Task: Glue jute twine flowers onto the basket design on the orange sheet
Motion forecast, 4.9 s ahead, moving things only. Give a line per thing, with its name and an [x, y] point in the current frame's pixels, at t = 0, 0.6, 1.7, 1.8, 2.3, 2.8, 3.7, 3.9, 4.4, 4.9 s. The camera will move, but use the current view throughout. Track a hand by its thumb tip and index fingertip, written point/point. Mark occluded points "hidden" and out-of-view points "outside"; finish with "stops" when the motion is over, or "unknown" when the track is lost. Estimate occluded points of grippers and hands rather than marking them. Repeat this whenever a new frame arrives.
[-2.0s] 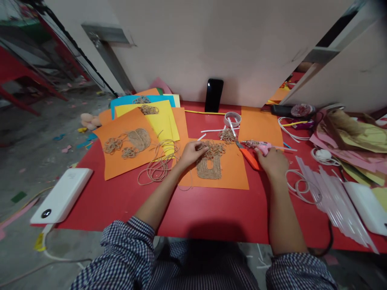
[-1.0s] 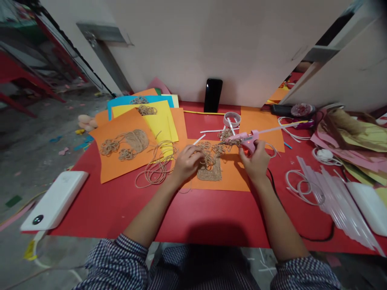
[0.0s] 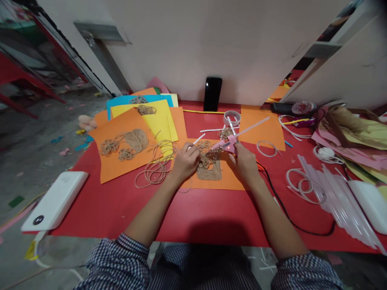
pink hot glue gun: [227, 144] [228, 145] [230, 143] [230, 143] [229, 144] [230, 144] [232, 143] [232, 143] [237, 142] [271, 144]
right hand: [229, 152]/[230, 144] [230, 152]/[230, 145] [232, 151]/[233, 145] [231, 151]/[232, 145] [231, 152]/[232, 146] [232, 151]/[233, 147] [232, 151]/[234, 146] [232, 151]/[233, 146] [235, 150]/[241, 145] [262, 144]/[273, 146]

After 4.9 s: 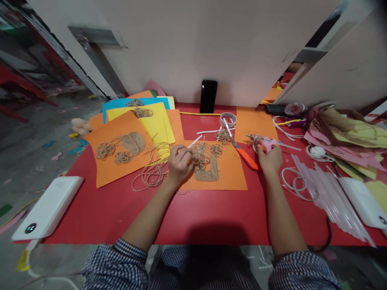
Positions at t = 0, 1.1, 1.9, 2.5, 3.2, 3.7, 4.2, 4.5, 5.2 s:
jute twine flower: [200, 158] [206, 157] [206, 152] [205, 152] [204, 151] stops
left hand: [193, 156]/[193, 159] [204, 150]/[203, 148] [203, 150]/[202, 151] [201, 147]/[201, 147] [202, 148]/[200, 150] [196, 144]/[195, 148] [176, 137]/[175, 141] [151, 154]/[147, 152] [154, 165]/[152, 150]
right hand: [257, 145]/[268, 146] [212, 151]/[214, 154] [209, 154]/[214, 152] [209, 153]/[212, 154] [213, 164]/[204, 155] [213, 164]/[203, 156] [213, 164]/[203, 156] [215, 162]/[207, 153] [214, 161]/[208, 153]

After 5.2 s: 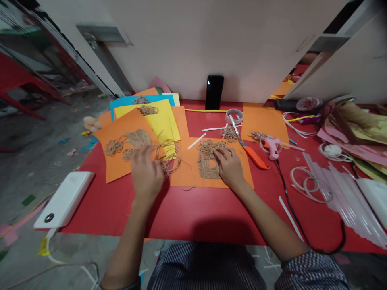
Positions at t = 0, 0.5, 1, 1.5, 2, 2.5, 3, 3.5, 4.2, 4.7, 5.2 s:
pink hot glue gun: [271, 145] [271, 145] [271, 145] [271, 142] [269, 141] [262, 134] [240, 147] [238, 147] [235, 147] stops
left hand: [159, 161]/[157, 147] [210, 165]/[212, 149] [208, 167]/[216, 153] [206, 170]/[216, 164] [215, 168]/[214, 161] [215, 167]/[213, 167] [214, 166]/[214, 164] [212, 161]/[212, 164] [210, 157]/[209, 160] stops
right hand: [220, 159]/[213, 150] [220, 160]/[213, 152] [236, 151]/[231, 142] [267, 144]/[280, 143] [261, 144]/[276, 144] [257, 144]/[268, 138] [240, 156]/[245, 146] [238, 157]/[243, 146] [237, 157]/[240, 147] [238, 157]/[239, 148] [238, 159]/[237, 150]

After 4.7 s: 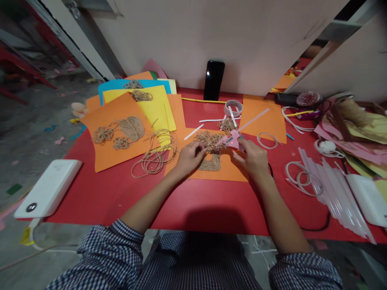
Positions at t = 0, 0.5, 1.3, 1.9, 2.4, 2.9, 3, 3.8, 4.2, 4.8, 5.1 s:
pink hot glue gun: [232, 140] [230, 142] [229, 144] [230, 143] [231, 141] [242, 136] [242, 136] [264, 135] stops
right hand: [235, 150]/[236, 141] [234, 152]/[234, 143] [233, 154]/[234, 144] [236, 151]/[234, 143] [238, 149]/[235, 141] [244, 146]/[246, 138] [244, 146]/[247, 138] [266, 141]/[270, 135] [222, 155]/[214, 150] [217, 156]/[211, 154] [217, 157]/[211, 157]

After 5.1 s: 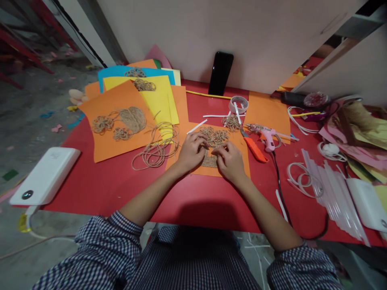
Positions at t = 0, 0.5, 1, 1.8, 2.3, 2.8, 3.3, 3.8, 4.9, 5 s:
loose jute twine bundle: [156, 148] [156, 148] [156, 148] [156, 148] [156, 148] [156, 148] [145, 155] [151, 151] [164, 148] [165, 148]
left hand: [202, 147]/[209, 148] [202, 146]/[209, 149] [204, 149]/[210, 152] [203, 151]/[209, 149] [204, 150]/[208, 148] [201, 145]/[207, 145] [177, 130]/[173, 130] [177, 130]/[174, 132] [206, 154]/[204, 154] [203, 151]/[202, 151]
right hand: [220, 154]/[213, 153] [224, 153]/[218, 149] [226, 152]/[220, 148] [242, 137]/[240, 140] [305, 130]/[300, 135] [280, 130]/[275, 130] [230, 142]/[225, 142] [229, 144]/[225, 144] [210, 149]/[206, 147] [211, 149]/[207, 147]

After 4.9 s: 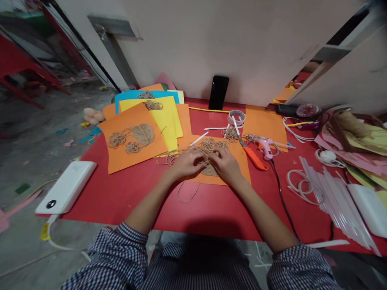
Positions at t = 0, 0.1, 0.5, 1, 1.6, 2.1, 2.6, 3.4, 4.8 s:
loose jute twine bundle: [171, 159] [172, 159] [177, 158] [177, 159] [169, 168] [158, 160] [158, 160] [157, 158] [163, 161]
left hand: [208, 164]/[206, 163] [205, 161]/[205, 161] [177, 148]/[174, 152] [181, 137]/[181, 142] [175, 156]/[170, 158] [212, 153]/[214, 145] [207, 153]/[204, 159] [195, 152]/[195, 158] [211, 159]/[208, 164]
right hand: [212, 159]/[208, 157] [213, 159]/[210, 157] [218, 156]/[215, 154] [201, 173]/[194, 167] [227, 151]/[225, 152] [218, 156]/[215, 158] [221, 162]/[216, 165] [227, 151]/[224, 152] [217, 158]/[215, 157]

